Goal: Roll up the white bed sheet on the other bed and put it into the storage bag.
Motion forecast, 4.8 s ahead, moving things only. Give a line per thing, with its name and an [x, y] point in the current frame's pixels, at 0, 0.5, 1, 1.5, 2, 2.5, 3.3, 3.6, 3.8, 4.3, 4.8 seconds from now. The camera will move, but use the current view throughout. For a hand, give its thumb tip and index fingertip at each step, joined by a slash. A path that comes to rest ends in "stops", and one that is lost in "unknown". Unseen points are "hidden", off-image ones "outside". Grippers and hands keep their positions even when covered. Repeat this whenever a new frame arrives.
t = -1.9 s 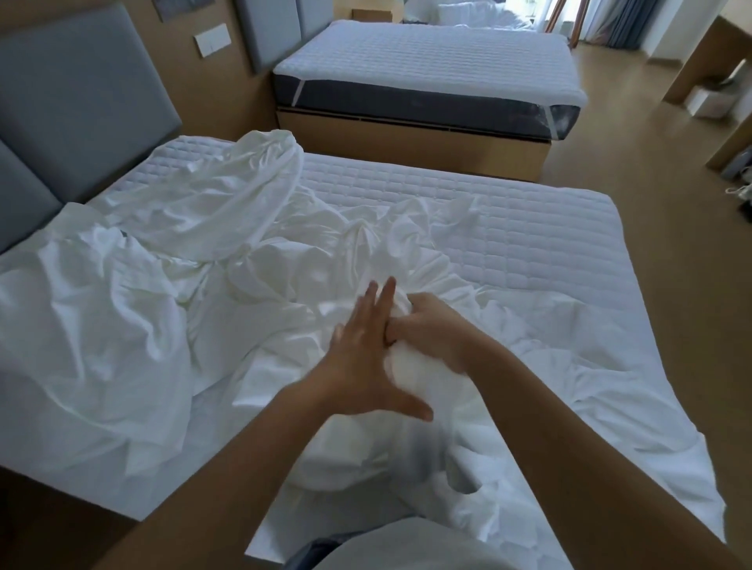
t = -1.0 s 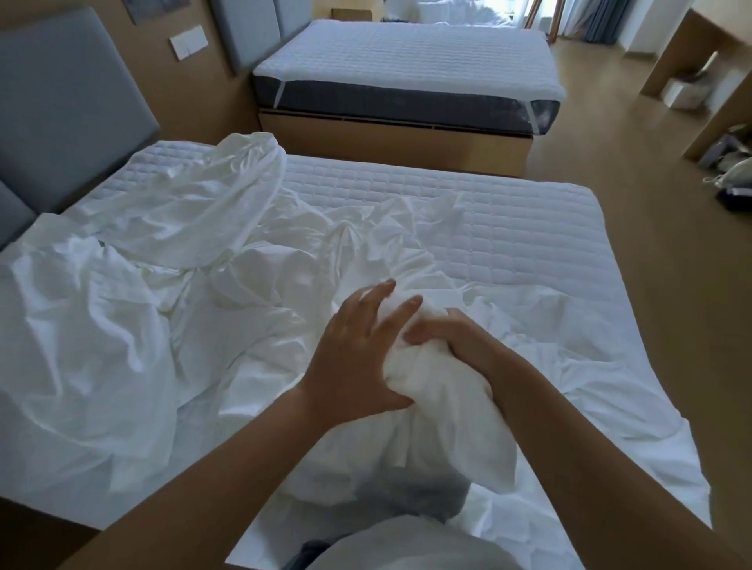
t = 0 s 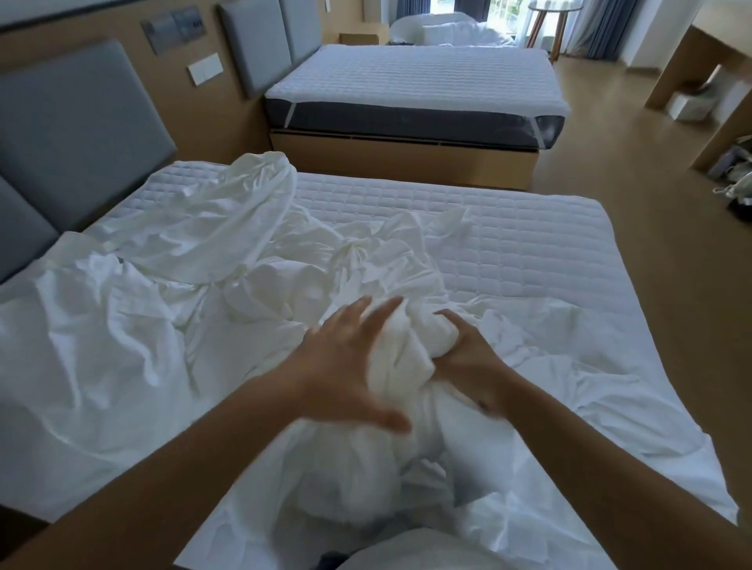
white bed sheet: [382, 358] [383, 371] [373, 388] [394, 378] [367, 391] [363, 390] [373, 339] [371, 337] [375, 338] [362, 371] [353, 443]
left hand: [408, 426]/[398, 294] [396, 413]/[399, 365] [403, 385]/[396, 348] [398, 458]/[434, 359] [387, 440]/[393, 414] [383, 512]/[382, 433] [388, 361]/[376, 334] [367, 380]/[378, 334] [361, 367]/[382, 331] [342, 424]/[354, 422] [370, 515]/[367, 462]
right hand: [408, 382]/[407, 324] [397, 401]/[411, 324] [384, 431]/[380, 352] [401, 401]/[387, 388] [403, 485]/[382, 391] [380, 425]/[383, 399] [386, 363]/[393, 341] [364, 376]/[374, 331] [388, 376]/[380, 330] [389, 423]/[380, 401] [402, 506]/[387, 484]

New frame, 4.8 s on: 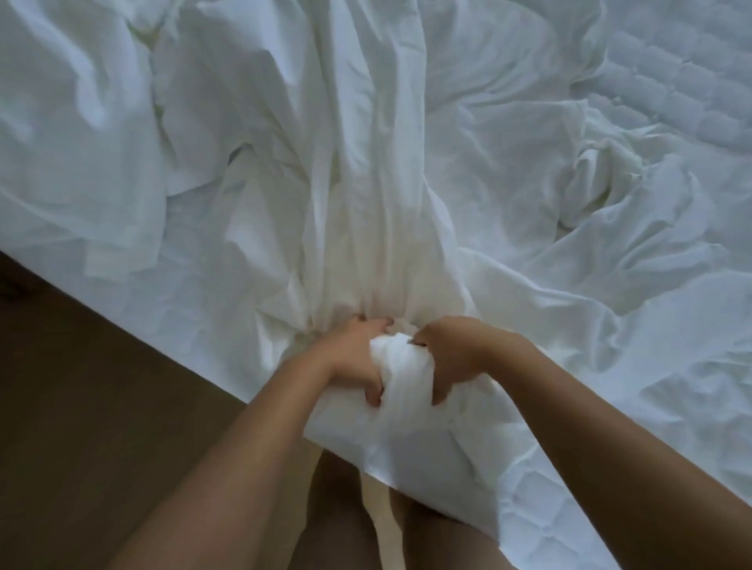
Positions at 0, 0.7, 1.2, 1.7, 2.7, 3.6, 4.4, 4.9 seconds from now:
white bed sheet: [382, 300] [377, 232] [372, 178] [369, 157] [491, 298] [473, 255] [432, 153] [399, 103]
left hand: [381, 399]/[393, 325] [371, 282]/[391, 207] [389, 231]/[369, 179] [380, 146]/[366, 141] [513, 385]/[506, 342] [492, 319]/[470, 234] [449, 179]/[415, 125] [440, 136]/[398, 72]
right hand: [428, 404]/[413, 362] [394, 329]/[389, 226] [363, 208]/[373, 147] [382, 214]/[378, 129] [539, 397]/[520, 338] [486, 310]/[493, 253] [442, 175]/[459, 125] [428, 187]/[410, 80]

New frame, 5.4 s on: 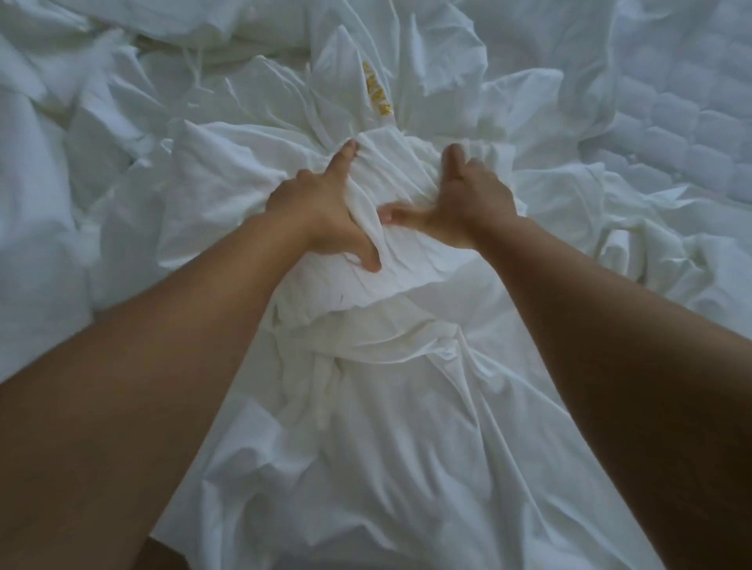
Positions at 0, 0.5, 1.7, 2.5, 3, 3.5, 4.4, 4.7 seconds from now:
white bed sheet: [376, 200] [483, 513] [366, 338] [326, 230] [312, 201] [289, 170] [342, 142] [331, 162]
white bed sheet: [447, 423] [447, 423] [447, 423] [447, 423] [447, 423] [447, 423] [384, 386] [336, 408]
left hand: [375, 268]/[351, 138] outside/[465, 483] [443, 400]/[389, 318] [277, 244]/[232, 208] [258, 192]/[222, 175] [254, 119]/[200, 155] [253, 264]/[251, 260] [136, 363]/[131, 367]
right hand: [378, 214]/[437, 158] outside/[530, 515] [425, 249]/[438, 266] [346, 143]/[370, 146] [273, 212]/[307, 143] [297, 152]/[330, 124] [269, 151]/[334, 86] [252, 209]/[316, 108]

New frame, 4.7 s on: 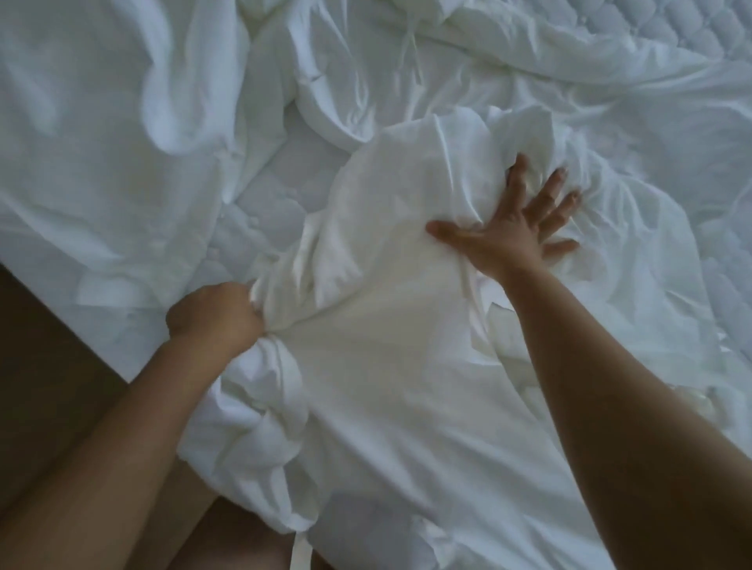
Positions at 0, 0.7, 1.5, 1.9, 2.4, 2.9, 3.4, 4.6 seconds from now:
white bed sheet: [517, 217] [524, 235] [520, 233] [498, 227] [504, 238] [526, 226] [517, 370] [552, 555]
white bed sheet: [394, 400] [393, 397] [379, 407] [565, 462] stops
left hand: [250, 304]/[235, 301] [270, 235]/[263, 251] [264, 236]/[251, 218] [320, 209]/[326, 179] [276, 243]/[274, 168] [419, 236]/[385, 193] [522, 350]/[496, 300] outside/[543, 552]
right hand: [428, 223]/[519, 156] [425, 229]/[510, 165] [424, 247]/[507, 178] [447, 245]/[504, 191] [470, 271]/[491, 217] [492, 214]/[502, 175] [466, 465]/[491, 416] outside

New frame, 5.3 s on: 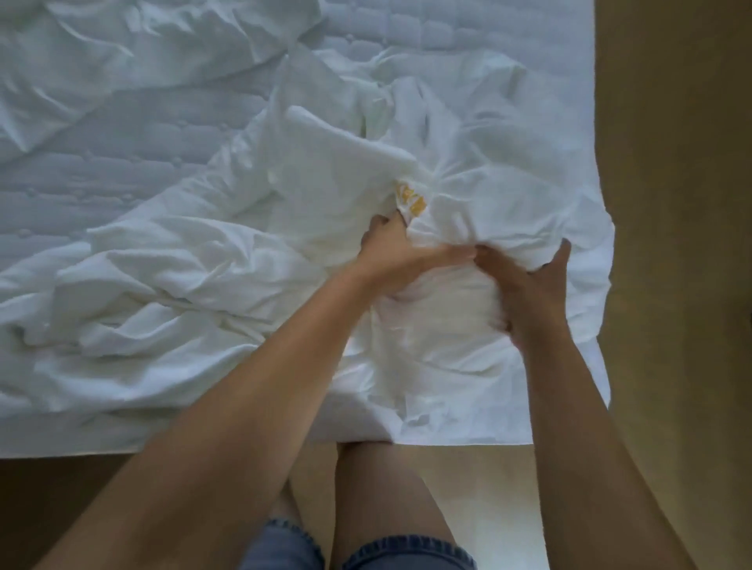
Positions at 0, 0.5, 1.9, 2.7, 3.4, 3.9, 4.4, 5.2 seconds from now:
white bed sheet: [452, 264] [592, 301] [466, 305] [442, 331] [463, 339] [483, 326] [481, 320] [486, 307]
left hand: [485, 251]/[426, 215] [630, 313]/[582, 270] [466, 337]/[462, 241] [440, 353]/[413, 248] [477, 364]/[449, 276] [483, 316]/[472, 278] [505, 306]/[458, 236] [455, 298]/[433, 261]
right hand: [473, 254]/[522, 227] [614, 316]/[657, 310] [487, 264]/[486, 239] [412, 260]/[417, 279] [433, 255]/[432, 283] [516, 299]/[535, 274] [485, 319]/[508, 286] [545, 335]/[525, 336]

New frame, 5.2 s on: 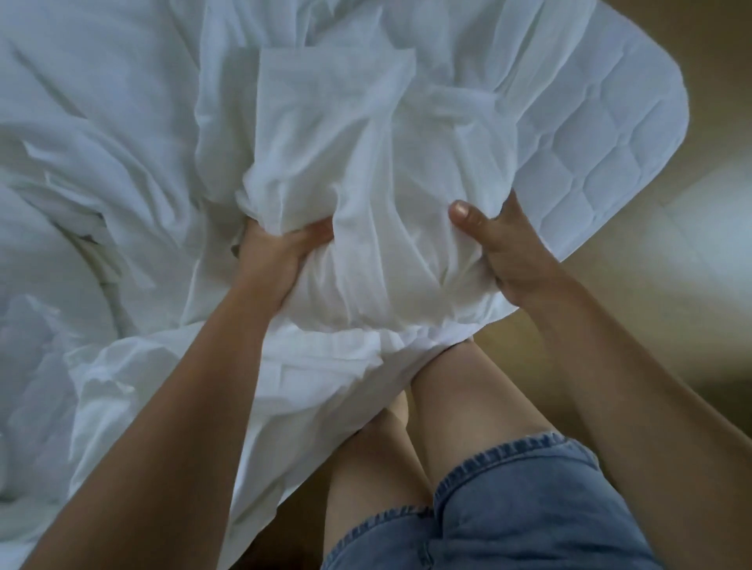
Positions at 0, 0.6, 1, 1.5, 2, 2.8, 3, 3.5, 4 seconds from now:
white bed sheet: [376, 200] [367, 182] [401, 284] outside outside hidden hidden hidden hidden
left hand: [337, 225]/[288, 194] [341, 188]/[272, 182] [353, 311]/[291, 253] outside outside unknown
right hand: [443, 209]/[465, 165] [407, 165]/[458, 127] [483, 303]/[511, 210] outside outside unknown

